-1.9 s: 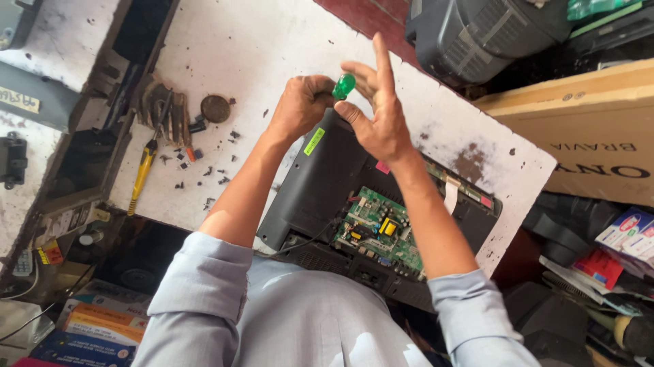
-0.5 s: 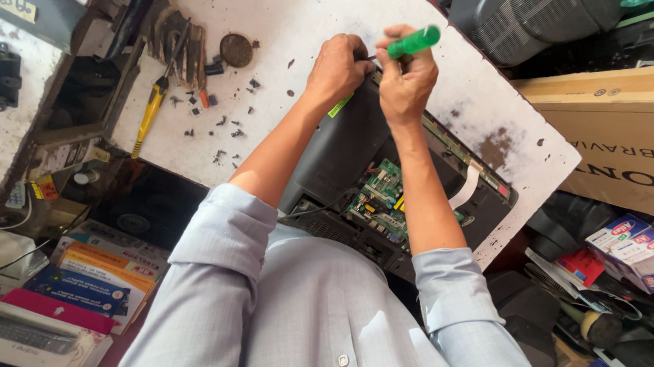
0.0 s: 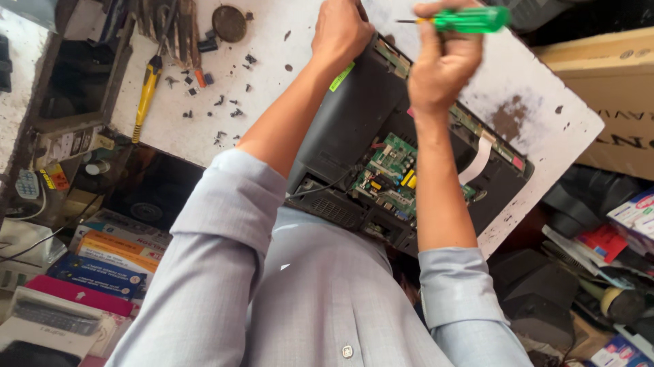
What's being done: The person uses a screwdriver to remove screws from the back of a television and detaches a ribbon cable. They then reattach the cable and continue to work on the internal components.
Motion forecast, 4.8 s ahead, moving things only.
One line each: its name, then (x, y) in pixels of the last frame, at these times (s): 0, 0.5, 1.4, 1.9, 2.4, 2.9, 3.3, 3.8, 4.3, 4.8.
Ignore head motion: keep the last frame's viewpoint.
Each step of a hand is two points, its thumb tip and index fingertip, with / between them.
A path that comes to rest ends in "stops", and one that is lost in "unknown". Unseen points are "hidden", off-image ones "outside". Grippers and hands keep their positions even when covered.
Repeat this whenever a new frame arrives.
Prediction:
green-handled screwdriver: (455, 20) (584, 205) (563, 273) (561, 287) (483, 251) (480, 242) (479, 236) stops
black speaker module: (329, 207) (329, 207) (329, 207) (329, 207) (329, 216) (337, 214) (338, 212) (343, 210) (346, 213) (350, 217)
black speaker module: (411, 244) (411, 244) (411, 244) (411, 244) (411, 244) (411, 244) (445, 260) (446, 259) (452, 264) (443, 262)
left hand: (364, 27)/(358, 21) (262, 60)/(260, 54) (246, 81)/(242, 71) (356, 245)/(360, 235) (340, 234)/(354, 210) (341, 231)/(362, 209) (335, 228)/(358, 204) stops
right hand: (423, 18)/(438, 6) (577, 197)/(611, 199) (560, 269)/(579, 278) (579, 282)/(564, 286) (495, 256)/(496, 257) (501, 259)/(509, 259) (438, 267)/(466, 250) (441, 270)/(465, 256) (447, 276)/(472, 261) (438, 274)/(465, 260)

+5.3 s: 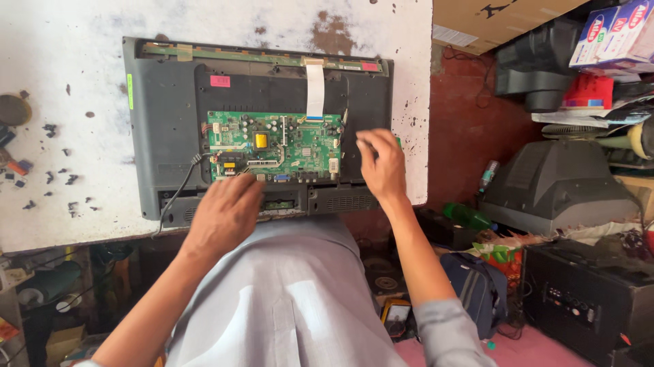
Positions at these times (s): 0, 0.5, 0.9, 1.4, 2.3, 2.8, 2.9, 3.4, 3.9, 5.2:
left hand: (258, 199)/(261, 182) (333, 131)/(340, 117) (341, 110)/(347, 110) (345, 117)/(348, 114) (336, 124)/(339, 126) (341, 123)/(343, 121) (344, 122)/(343, 118) (344, 126)/(349, 116) (353, 159)/(360, 138) (350, 123)/(350, 120)
right hand: (359, 143)/(359, 136) (351, 127)/(356, 126) (351, 130)/(355, 123) (367, 120)/(362, 103) (353, 131)/(356, 124) (355, 119)/(357, 116) (352, 115)/(353, 116) (354, 115)/(354, 115) (357, 113)/(354, 105) (356, 121)/(365, 116)

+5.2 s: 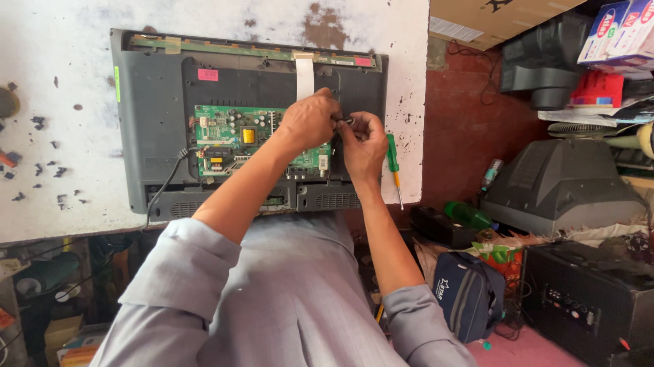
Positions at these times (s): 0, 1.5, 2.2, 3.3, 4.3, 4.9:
thin wire with white connector: (343, 120) (341, 135) (334, 134) (351, 119) (333, 124) (332, 130)
left hand: (334, 123)/(334, 121) (336, 127)/(334, 117) (324, 136)/(326, 126) (349, 116)/(333, 113) (322, 143)/(323, 131) (327, 137)/(316, 137)
right hand: (340, 122)/(349, 116) (350, 142)/(347, 135) (335, 149)/(340, 134) (355, 122)/(353, 112) (339, 126)/(337, 118) (341, 126)/(343, 126)

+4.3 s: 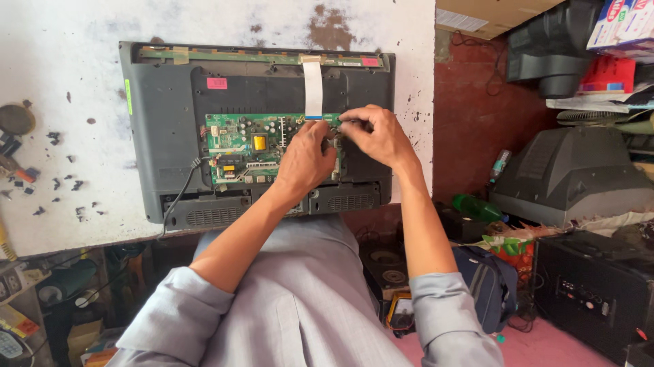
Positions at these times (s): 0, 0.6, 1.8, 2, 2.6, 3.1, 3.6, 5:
left hand: (329, 145)/(329, 134) (333, 139)/(322, 139) (328, 155)/(329, 153) (328, 153)/(328, 147) (320, 151)/(327, 142) (316, 153)/(324, 144) (317, 155)/(322, 143) (324, 146)/(323, 132)
right hand: (344, 128)/(343, 119) (346, 128)/(348, 128) (338, 123)/(343, 123) (340, 122)/(346, 126) (338, 123)/(344, 129) (338, 127)/(344, 133) (350, 116)/(354, 121) (353, 133)/(350, 127)

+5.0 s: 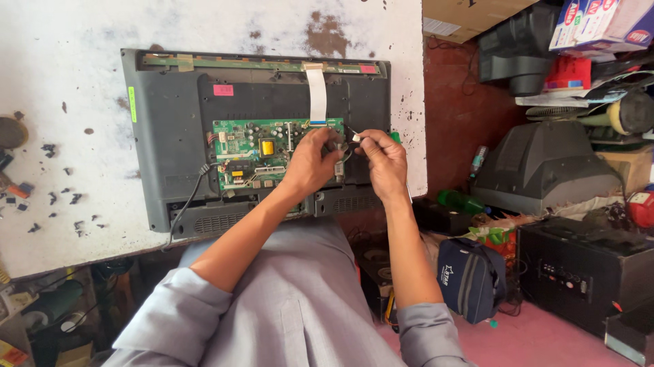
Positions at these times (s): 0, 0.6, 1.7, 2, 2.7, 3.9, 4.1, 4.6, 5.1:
black speaker module: (212, 221) (212, 221) (212, 221) (212, 221) (212, 221) (223, 214) (219, 213) (219, 217) (222, 222)
thin wire with white connector: (356, 141) (349, 143) (386, 139) (388, 134) (390, 149) (369, 133) (369, 131) (367, 135) (359, 138)
left hand: (339, 153)/(337, 140) (342, 148)/(341, 147) (356, 143)/(359, 133) (340, 136)/(346, 130) (327, 136)/(329, 127) (222, 228)/(212, 191) (217, 229)/(210, 192) (211, 229)/(210, 195) (220, 234)/(212, 198)
right hand: (365, 140)/(362, 135) (351, 146)/(350, 141) (383, 141)/(378, 139) (387, 130)/(381, 134) (387, 148)/(381, 148) (361, 140)/(365, 143) (360, 139)/(362, 142) (355, 142)/(358, 144) (361, 152)/(374, 136)

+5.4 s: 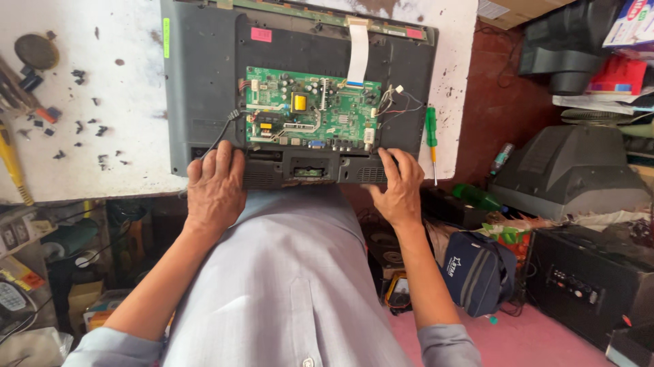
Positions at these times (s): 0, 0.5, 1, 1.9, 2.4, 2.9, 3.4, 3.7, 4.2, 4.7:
green-handled screwdriver: (432, 142) (432, 142) (432, 142) (432, 142) (432, 142) (436, 132) (441, 138) (480, 131) (439, 147) (423, 149)
left hand: (235, 182)/(236, 149) (237, 187)/(234, 149) (246, 186)/(242, 151) (248, 195)/(243, 152) (242, 181)/(241, 150) (261, 190)/(248, 157) (239, 171)/(236, 156) (242, 168)/(238, 157) (260, 174)/(263, 167) (274, 176)/(277, 168)
right hand: (367, 187)/(382, 153) (376, 187)/(389, 155) (377, 190)/(386, 161) (374, 189)/(386, 161) (368, 193)/(389, 161) (433, 141)/(444, 134) (435, 138)/(447, 132) (488, 132)/(526, 118) (439, 149)/(476, 136) (413, 152)/(443, 142)

